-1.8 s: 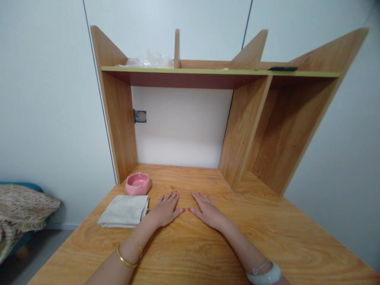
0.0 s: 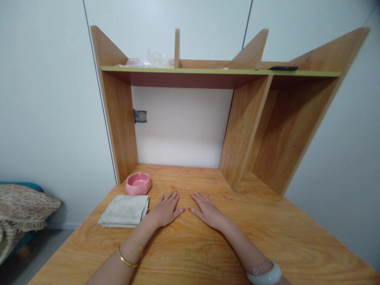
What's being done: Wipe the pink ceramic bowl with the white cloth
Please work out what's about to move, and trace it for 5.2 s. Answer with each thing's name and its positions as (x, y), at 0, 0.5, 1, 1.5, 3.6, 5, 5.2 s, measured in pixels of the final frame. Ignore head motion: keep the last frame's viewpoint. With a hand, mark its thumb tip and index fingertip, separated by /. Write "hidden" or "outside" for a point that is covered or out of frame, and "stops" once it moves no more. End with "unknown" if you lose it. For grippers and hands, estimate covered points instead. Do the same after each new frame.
pink ceramic bowl: (138, 184) (138, 184) (138, 184) (138, 184) (139, 184) (167, 191) (172, 193)

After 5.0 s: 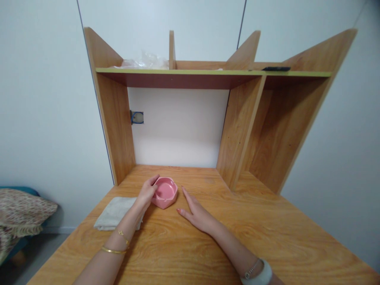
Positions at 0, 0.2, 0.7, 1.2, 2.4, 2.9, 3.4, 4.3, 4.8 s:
pink ceramic bowl: (164, 192) (170, 194) (173, 195) (174, 195) (175, 196) (175, 195) (174, 195) stops
white cloth: (118, 213) (118, 213) (118, 213) (118, 213) hidden (119, 206) (161, 169) (195, 189) (200, 190)
left hand: (158, 188)/(160, 175) (161, 190)/(164, 176) (168, 186)/(171, 179) (170, 183)/(170, 178) (168, 183)/(162, 178) (168, 184)/(164, 179) unknown
right hand: (178, 211)/(182, 187) (175, 211)/(182, 186) (181, 202)/(181, 185) (183, 201)/(184, 185) unknown

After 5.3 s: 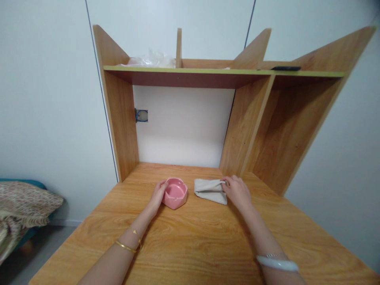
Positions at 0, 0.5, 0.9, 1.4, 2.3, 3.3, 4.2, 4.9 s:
pink ceramic bowl: (175, 193) (176, 193) (175, 194) (176, 195) (178, 195) (188, 180) (183, 186) (181, 190)
white cloth: (211, 191) (225, 196) (211, 199) (210, 198) (212, 199) (214, 204) stops
left hand: (168, 183)/(168, 182) (170, 182)/(170, 181) (172, 181)/(171, 180) (174, 182)/(173, 179) (178, 187)/(178, 179) (190, 198)/(182, 180) (184, 197)/(175, 180) (179, 196)/(174, 179)
right hand: (224, 184)/(221, 183) (206, 181)/(202, 177) (185, 188)/(178, 185) (186, 186)/(193, 178) (189, 191)/(193, 180) (194, 185)/(200, 174) (192, 186)/(202, 176) (189, 187)/(198, 175)

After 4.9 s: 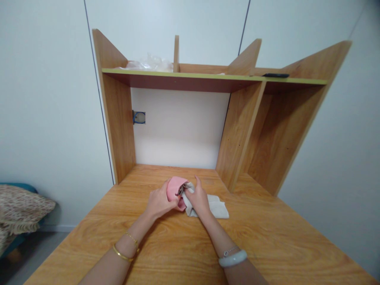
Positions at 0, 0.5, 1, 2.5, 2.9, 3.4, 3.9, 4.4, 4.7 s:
pink ceramic bowl: (178, 192) (177, 193) (176, 193) (179, 189) (176, 192) (176, 194) (174, 194) (180, 184) (182, 184)
white cloth: (210, 205) (209, 205) (209, 205) (195, 210) (193, 210) (192, 211) (192, 211) (193, 207) (193, 207)
left hand: (176, 198)/(171, 180) (178, 198)/(172, 182) (176, 191)/(171, 178) (180, 199)/(171, 178) (175, 197)/(171, 178) (173, 198)/(172, 179) (173, 190)/(167, 174) (182, 194)/(170, 174) (187, 201)/(176, 178)
right hand: (186, 189)/(194, 176) (186, 191)/(190, 177) (187, 190)/(189, 178) (185, 190)/(195, 179) (184, 191)/(192, 178) (184, 193)/(188, 177) (185, 193)/(186, 184) (190, 188)/(194, 183) (192, 187)/(195, 182)

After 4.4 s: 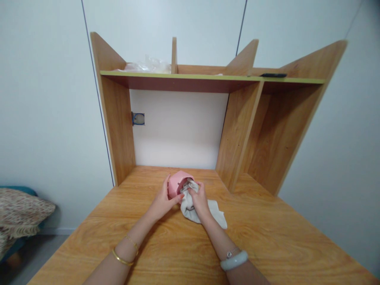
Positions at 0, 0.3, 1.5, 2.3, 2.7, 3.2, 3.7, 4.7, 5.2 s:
pink ceramic bowl: (180, 185) (181, 185) (178, 189) (176, 193) (177, 189) (181, 183) (180, 187) (175, 193) (178, 187)
left hand: (181, 195)/(170, 175) (187, 202)/(176, 179) (178, 199)/(171, 181) (177, 200)/(172, 183) (175, 191)/(169, 176) (184, 198)/(178, 187) (179, 199)/(173, 187) (175, 198)/(173, 185) (176, 191)/(170, 174)
right hand: (190, 189)/(194, 184) (191, 188)/(195, 182) (186, 190)/(193, 179) (187, 192)/(192, 177) (190, 189)/(192, 176) (190, 185)/(194, 178) (187, 188)/(196, 179) (185, 192)/(189, 177) (188, 187)/(193, 177)

